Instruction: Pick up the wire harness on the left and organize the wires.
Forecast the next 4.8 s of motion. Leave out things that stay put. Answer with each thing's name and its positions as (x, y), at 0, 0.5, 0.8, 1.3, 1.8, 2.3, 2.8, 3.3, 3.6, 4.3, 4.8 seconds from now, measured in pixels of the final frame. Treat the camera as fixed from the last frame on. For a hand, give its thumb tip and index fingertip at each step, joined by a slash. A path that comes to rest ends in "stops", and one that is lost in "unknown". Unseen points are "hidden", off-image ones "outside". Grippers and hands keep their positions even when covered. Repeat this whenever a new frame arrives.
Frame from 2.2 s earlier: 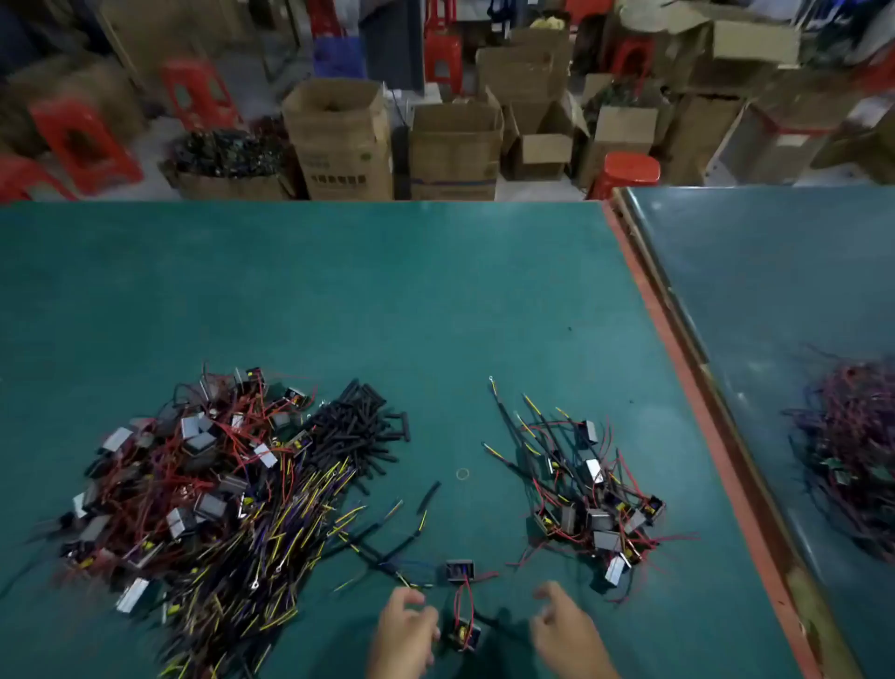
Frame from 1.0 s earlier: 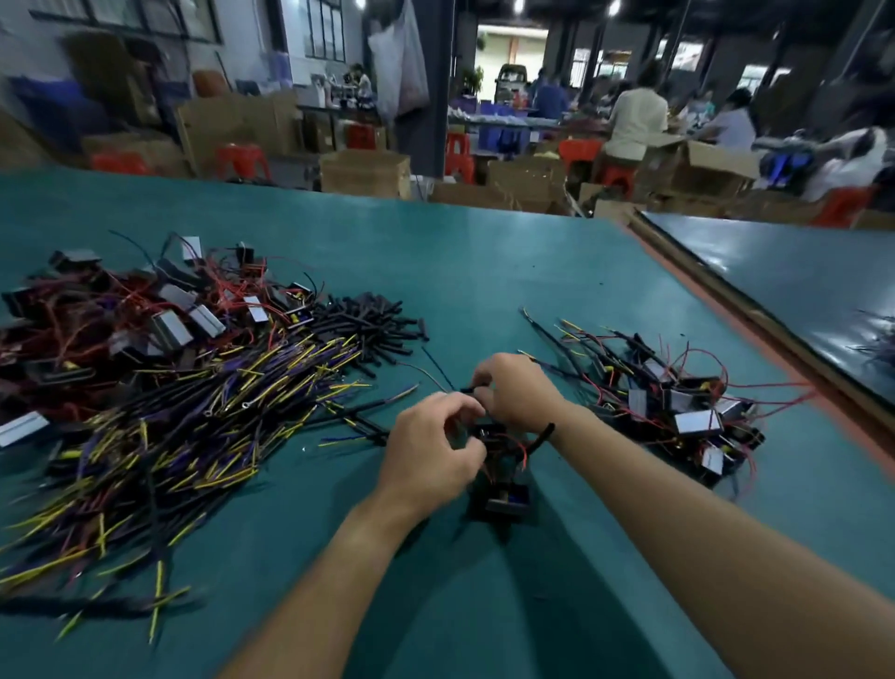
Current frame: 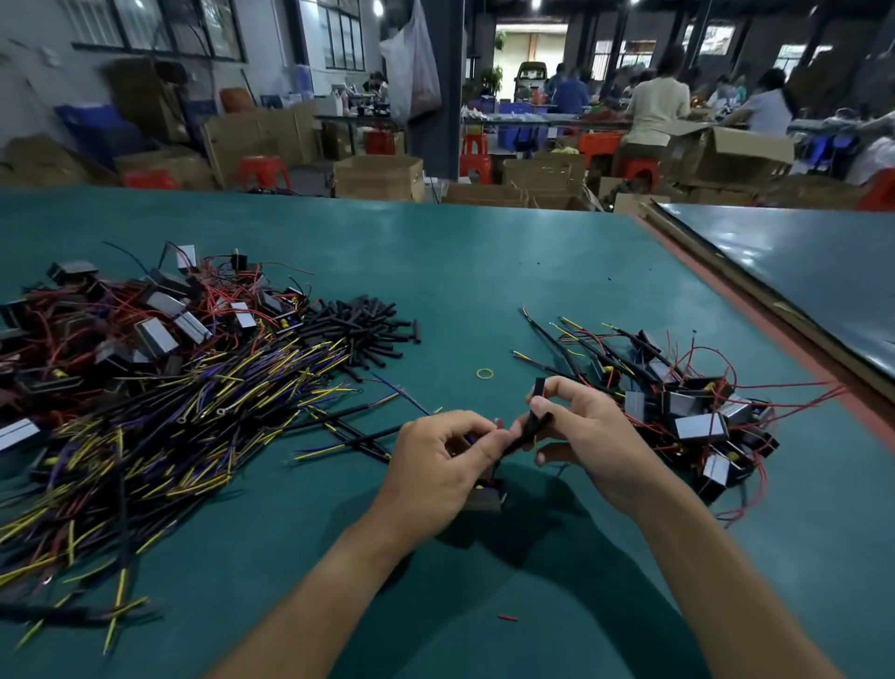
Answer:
pair of black modules joined by red wires: (482, 483) (465, 496) (453, 495) (451, 492) (452, 493) (452, 502) (452, 508) (458, 496) (461, 495) (469, 483) (466, 486)
short black sleeve tube: (534, 406) (528, 410) (527, 407) (524, 404) (526, 408) (549, 423) (544, 426) (543, 423) (542, 400) (531, 403) (525, 410)
left hand: (509, 433)/(506, 448) (486, 418)/(501, 436) (496, 431)/(502, 436) (498, 432)/(496, 437) (495, 437)/(471, 421) (500, 446)/(465, 425) (502, 474)/(489, 441) (506, 465)/(487, 440) (512, 452)/(509, 452) (497, 434)/(516, 448) (502, 439)/(501, 451)
right hand: (528, 398)/(529, 407) (517, 407)/(522, 416) (514, 403)/(521, 422) (521, 406)/(511, 406) (518, 424)/(506, 429) (500, 447)/(492, 441) (491, 448)/(502, 455) (501, 436)/(518, 451) (514, 397)/(525, 424) (524, 390)/(511, 413) (516, 401)/(508, 423)

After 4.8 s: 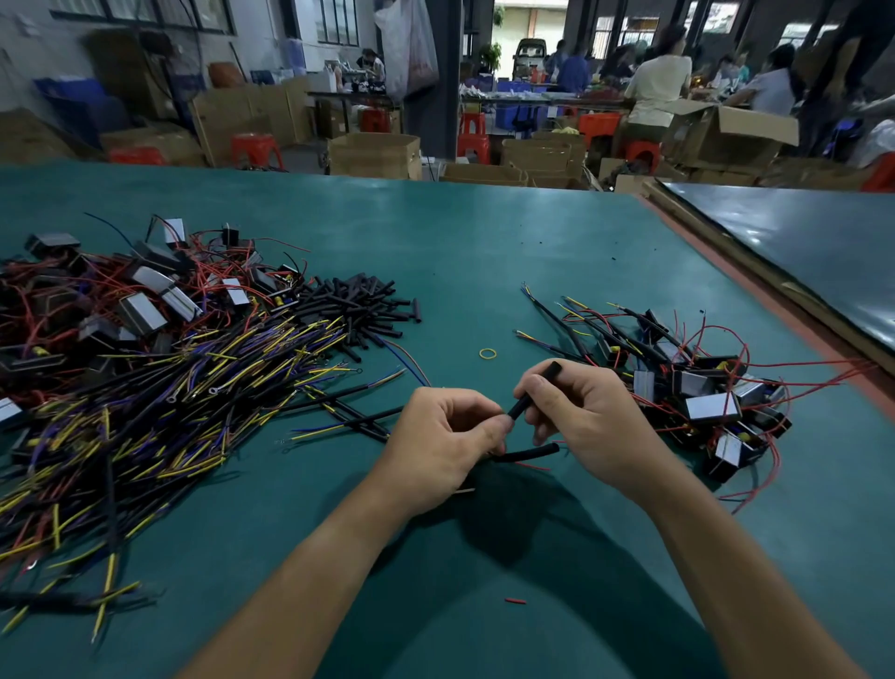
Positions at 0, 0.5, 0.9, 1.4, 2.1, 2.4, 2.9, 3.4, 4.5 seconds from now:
pair of black modules joined by red wires: (473, 468) (472, 482) (477, 471) (482, 448) (484, 454) (483, 460) (485, 466) (491, 476) (492, 468)
short black sleeve tube: (534, 389) (534, 394) (537, 394) (541, 388) (531, 403) (519, 403) (516, 413) (514, 420) (509, 430)
left hand: (510, 419)/(509, 432) (512, 443)/(499, 416) (503, 438)/(504, 448) (499, 417)/(506, 423) (506, 426)/(503, 426) (509, 438)/(495, 419) (500, 458)/(498, 428) (509, 467)/(510, 436) (508, 450)/(508, 444)
right hand: (525, 380)/(517, 402) (523, 383)/(513, 401) (524, 388)/(518, 404) (531, 386)/(521, 390) (520, 404)/(506, 405) (520, 402)/(523, 413) (516, 414)/(522, 427) (512, 415)/(520, 422) (504, 435)/(510, 435)

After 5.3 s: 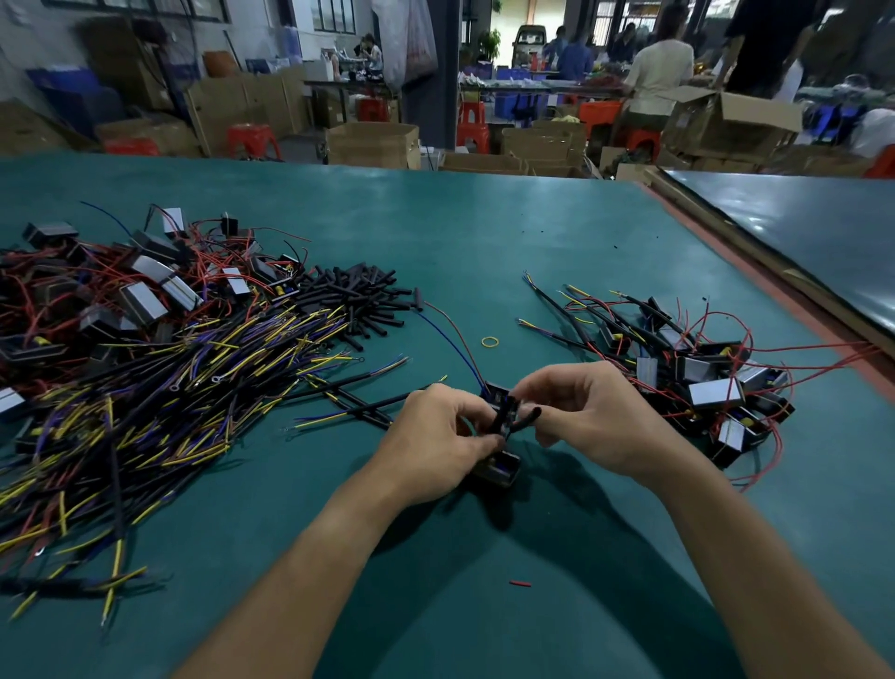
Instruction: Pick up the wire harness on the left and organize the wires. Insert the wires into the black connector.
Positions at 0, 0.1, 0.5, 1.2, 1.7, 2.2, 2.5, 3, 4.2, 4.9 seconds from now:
pair of black modules joined by red wires: (498, 448) (495, 443) (504, 445) (496, 431) (485, 427) (486, 430) (489, 435) (484, 455) (492, 443) (489, 444)
short black sleeve tube: (506, 416) (492, 409) (483, 407) (468, 373) (465, 368) (475, 371) (472, 378) (479, 406) (458, 389) hidden
black-sleeved yellow and purple cable: (345, 382) (345, 382) (345, 382) (345, 382) (345, 382) (345, 382) (345, 382) (345, 382) (540, 307) (552, 307)
left hand: (502, 440)/(503, 436) (496, 436)/(499, 430) (494, 438)/(500, 433) (490, 403)/(487, 393) (480, 377)/(484, 380) (486, 384)/(478, 393) (481, 394)/(475, 403) (491, 420)/(485, 413) (488, 399)/(479, 385) (469, 409)/(466, 397)
right hand: (517, 412)/(513, 411) (525, 430)/(503, 421) (537, 433)/(525, 455) (505, 413)/(519, 427) (487, 405)/(517, 430) (487, 402)/(505, 432) (497, 389)/(506, 416) (365, 386)/(366, 374) (516, 346)/(513, 338) (555, 298)/(544, 305)

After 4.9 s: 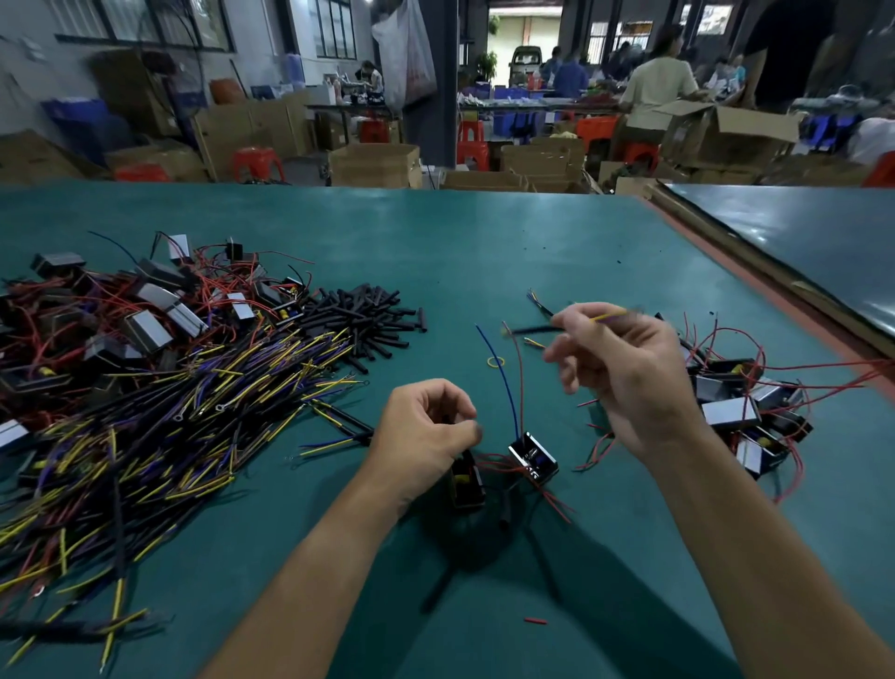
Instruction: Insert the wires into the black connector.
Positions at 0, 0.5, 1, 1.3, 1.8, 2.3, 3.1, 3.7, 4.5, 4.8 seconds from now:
black-sleeved yellow and purple cable: (559, 328) (587, 344) (594, 363) (563, 359) (552, 345) (545, 343) (546, 355) (543, 356) stops
left hand: (477, 432)/(474, 422) (479, 428)/(485, 397) (506, 438)/(501, 414) (505, 431)/(509, 423) (507, 417)/(504, 410) (501, 414)/(499, 428) (489, 415)/(499, 431) (511, 417)/(501, 437) (515, 431)/(501, 433) (508, 430)/(505, 435)
right hand: (563, 319)/(552, 327) (638, 286)/(604, 322) (647, 292)/(617, 332) (589, 306)/(574, 339) (498, 393)/(503, 403) (498, 391)/(504, 401) (494, 414)/(490, 417) (495, 423)/(494, 420) (508, 420)/(500, 414) (514, 422)/(507, 402)

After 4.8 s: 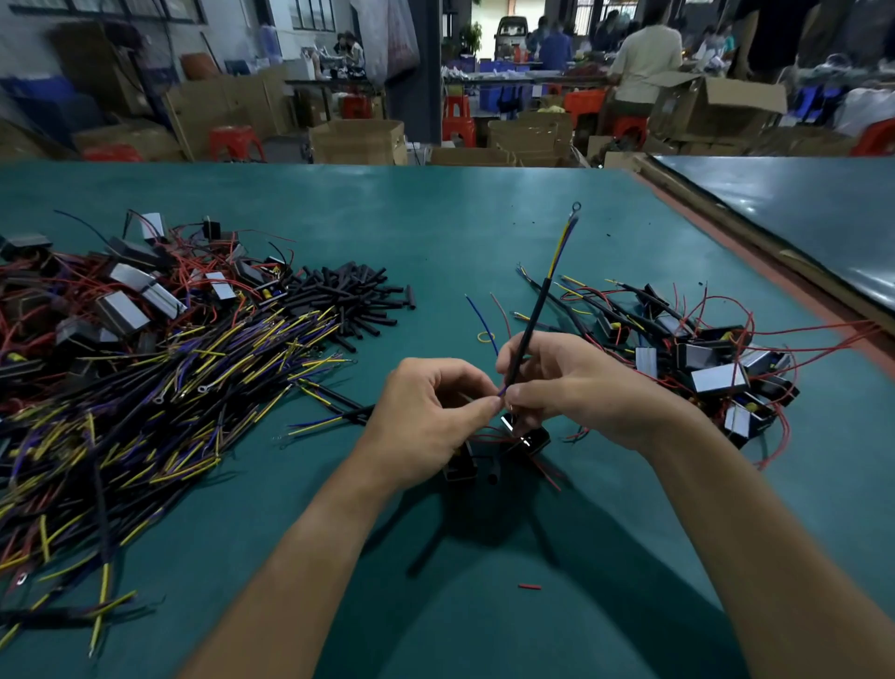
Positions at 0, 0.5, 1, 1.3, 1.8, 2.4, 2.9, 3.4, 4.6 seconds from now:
pair of black modules joined by red wires: (494, 448) (494, 448) (494, 448) (494, 448) (499, 447) (484, 458) (479, 448) (462, 436) (463, 423)
short black sleeve tube: hidden hidden hidden hidden hidden (474, 388) (448, 387) (439, 377) (429, 369)
black-sleeved yellow and purple cable: (531, 323) (533, 327) (529, 330) (528, 327) (545, 301) (515, 384) (502, 377) (479, 374) (485, 380)
left hand: (501, 403)/(498, 408) (523, 426)/(500, 405) (498, 396)/(494, 411) (484, 393)/(488, 404) (498, 471)/(498, 458) (493, 409)/(474, 423) (468, 395)/(465, 411) (454, 377)/(456, 397) (454, 378)/(454, 391)
right hand: (507, 395)/(499, 375) (502, 393)/(500, 385) (505, 397)/(498, 392) (507, 390)/(500, 385) (516, 347)/(522, 376) (499, 446)/(502, 440) (479, 419)/(495, 430) (450, 409)/(472, 421) (484, 403)/(480, 408)

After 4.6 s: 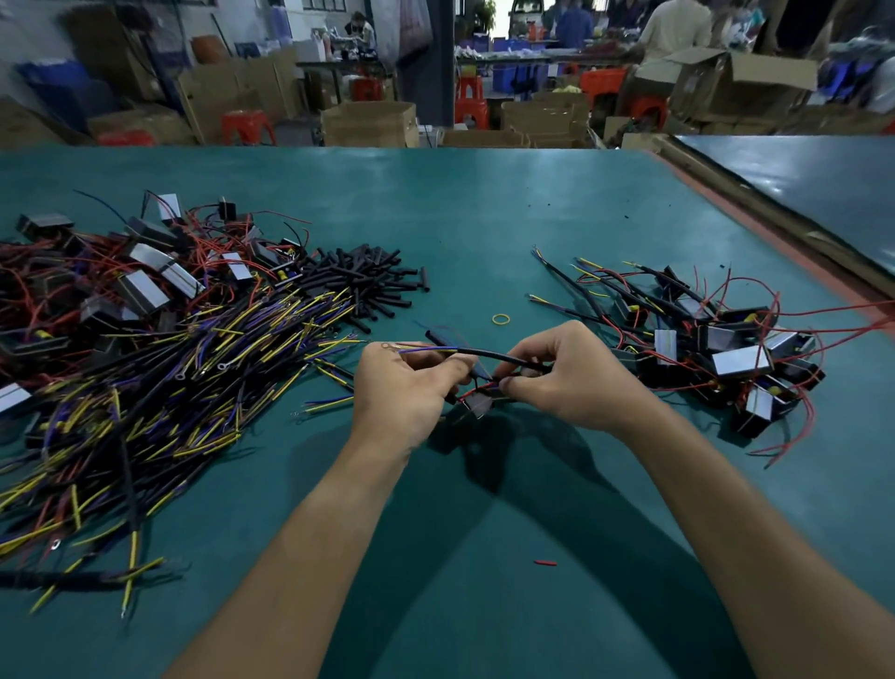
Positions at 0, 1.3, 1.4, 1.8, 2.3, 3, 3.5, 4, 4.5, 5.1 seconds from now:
pair of black modules joined by red wires: (478, 400) (473, 406) (475, 405) (478, 396) (475, 408) (491, 442) (491, 449) (491, 447) (484, 437) (485, 439)
short black sleeve tube: (445, 347) (441, 352) (443, 353) (455, 350) (449, 353) hidden hidden hidden (442, 411) hidden
black-sleeved yellow and purple cable: (501, 358) (486, 359) (488, 356) (496, 340) (488, 345) (507, 321) (503, 341) (500, 348) (513, 329) (519, 334)
left hand: (470, 356)/(470, 369) (476, 371)/(467, 376) (478, 372)/(470, 378) (465, 336)/(473, 359) (468, 351)/(470, 370) (503, 397)/(474, 422) (512, 411)/(458, 416) (509, 406)/(455, 419) (489, 377)/(453, 338) (505, 389)/(507, 378)
right hand: (499, 381)/(496, 386) (485, 387)/(492, 400) (483, 383)/(490, 396) (493, 367)/(494, 382) (488, 376)/(491, 394) (492, 363)/(499, 372) (508, 377)/(510, 382) (497, 376)/(507, 381) (510, 358)/(518, 367) (510, 373)/(505, 364)

